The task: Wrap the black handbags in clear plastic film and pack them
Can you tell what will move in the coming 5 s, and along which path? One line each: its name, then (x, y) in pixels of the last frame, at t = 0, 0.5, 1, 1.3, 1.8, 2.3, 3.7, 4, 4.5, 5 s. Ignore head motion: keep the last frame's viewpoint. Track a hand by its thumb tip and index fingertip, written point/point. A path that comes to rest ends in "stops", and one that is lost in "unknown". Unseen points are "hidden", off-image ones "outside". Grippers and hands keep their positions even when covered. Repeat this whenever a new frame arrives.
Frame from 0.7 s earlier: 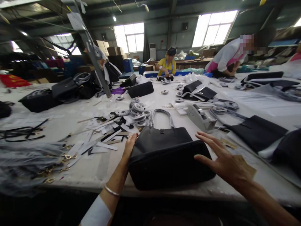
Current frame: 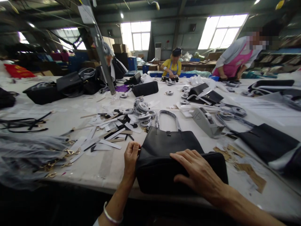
black leather handbag with wrapped handles: (173, 160) (178, 159) (184, 156) (183, 160) (181, 168) (186, 169) (179, 165) (178, 163) (179, 157) (179, 163)
left hand: (138, 144)/(139, 148) (147, 169)/(145, 155) (151, 153)/(154, 151) (154, 146)/(153, 147) (165, 153)/(162, 155) (173, 172)/(163, 166) (188, 162)/(184, 159) (171, 159)/(167, 156) (162, 144)/(157, 146) (163, 140)/(158, 142)
right hand: (177, 174)/(171, 157) (177, 174)/(173, 156) (178, 168)/(180, 148) (170, 155)/(178, 153) (190, 149)/(191, 149) (208, 155)/(215, 164) (188, 145)/(187, 144) (188, 148)/(191, 154) (198, 144)/(199, 153) (198, 153)/(202, 164)

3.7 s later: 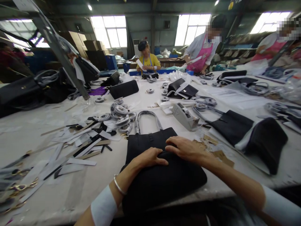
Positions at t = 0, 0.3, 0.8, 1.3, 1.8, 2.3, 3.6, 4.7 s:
black leather handbag with wrapped handles: (160, 169) (158, 168) (159, 161) (161, 165) (160, 166) (159, 167) (161, 169) (159, 173)
left hand: (169, 164)/(165, 160) (151, 166)/(147, 162) (140, 150)/(137, 153) (144, 144)/(139, 147) (131, 147)/(130, 150) (121, 151)/(122, 153) (123, 178)/(124, 183) (136, 153)/(131, 147)
right hand: (167, 146)/(167, 145) (168, 149)/(172, 154) (176, 143)/(178, 151) (178, 151)/(183, 161) (179, 149)/(183, 158) (185, 150)/(186, 154) (202, 169)/(199, 166) (191, 163)/(194, 172)

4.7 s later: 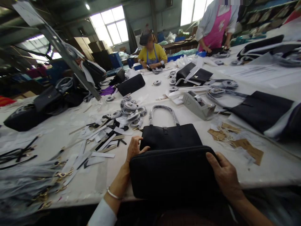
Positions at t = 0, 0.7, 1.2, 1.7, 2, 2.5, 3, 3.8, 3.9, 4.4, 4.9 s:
black leather handbag with wrapped handles: (172, 163) (173, 157) (173, 157) (176, 157) (177, 157) (177, 154) (179, 155) (173, 152) (173, 151) (170, 150) (171, 152)
left hand: (148, 145)/(143, 140) (149, 144)/(147, 148) (148, 143)/(143, 148) (149, 142)/(144, 148) (131, 130)/(130, 123) (148, 139)/(151, 132) (156, 148)/(156, 136) (160, 144)/(162, 135) (161, 143)/(162, 134) (160, 147)/(162, 136) (160, 149)/(160, 138)
right hand: (207, 154)/(211, 162) (208, 150)/(210, 151) (203, 146)/(205, 145) (163, 165)/(158, 148) (163, 165)/(158, 147) (163, 163)/(159, 143) (163, 164)/(159, 143) (185, 134)/(186, 136) (182, 132)/(182, 130) (171, 145)/(167, 132) (167, 152)/(162, 138)

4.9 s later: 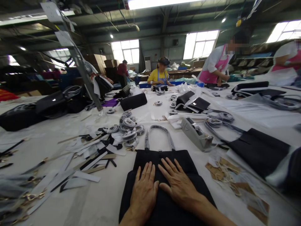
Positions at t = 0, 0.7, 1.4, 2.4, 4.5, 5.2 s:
black leather handbag with wrapped handles: (165, 187) (164, 183) (170, 173) (167, 176) hidden (171, 176)
left hand: (153, 180)/(155, 166) (160, 174)/(165, 164) (181, 153)/(181, 154) (182, 156)/(179, 154) unknown
right hand: (160, 187)/(157, 166) (163, 184)/(157, 167) (188, 173)/(186, 174) outside unknown

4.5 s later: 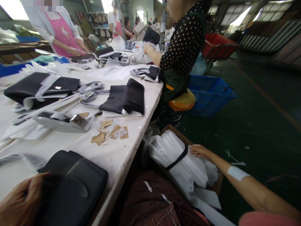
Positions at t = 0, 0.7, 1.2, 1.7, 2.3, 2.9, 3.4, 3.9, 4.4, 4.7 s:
black leather handbag with wrapped handles: hidden (47, 211) outside outside outside outside stops
white foam tube in clear plastic sleeve: hidden hidden hidden hidden (175, 57) outside outside outside outside outside
right hand: (189, 145)/(190, 146) (166, 141)/(165, 139) (159, 124)/(161, 125) (162, 150)/(161, 147) (179, 86)/(170, 91) outside/(6, 205) (58, 151)/(64, 150) (8, 174)/(28, 163) (11, 164)/(26, 160) (47, 130)/(59, 126)

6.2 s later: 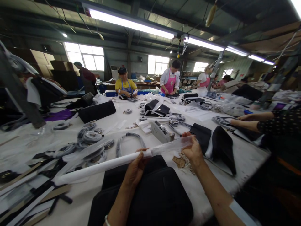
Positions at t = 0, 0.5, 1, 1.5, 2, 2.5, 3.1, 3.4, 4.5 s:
white foam tube in clear plastic sleeve: (109, 165) (121, 165) (145, 154) (144, 152) (147, 152) (149, 153) (138, 168) (138, 169) (132, 172)
left hand: (143, 152)/(144, 150) (142, 154)/(144, 151) (140, 152)/(141, 151) (137, 152)/(139, 150) (136, 152)/(137, 151) (133, 151)/(136, 150) (69, 163)/(69, 162) (5, 207)/(1, 206) (133, 175)/(133, 170)
right hand: (191, 132)/(187, 134) (158, 148)/(158, 147) (173, 141)/(174, 143) (171, 138)/(169, 139) (176, 137)/(175, 137) (160, 145)/(158, 145) (145, 161)/(147, 161) (144, 162)/(146, 162) (159, 145)/(157, 148)

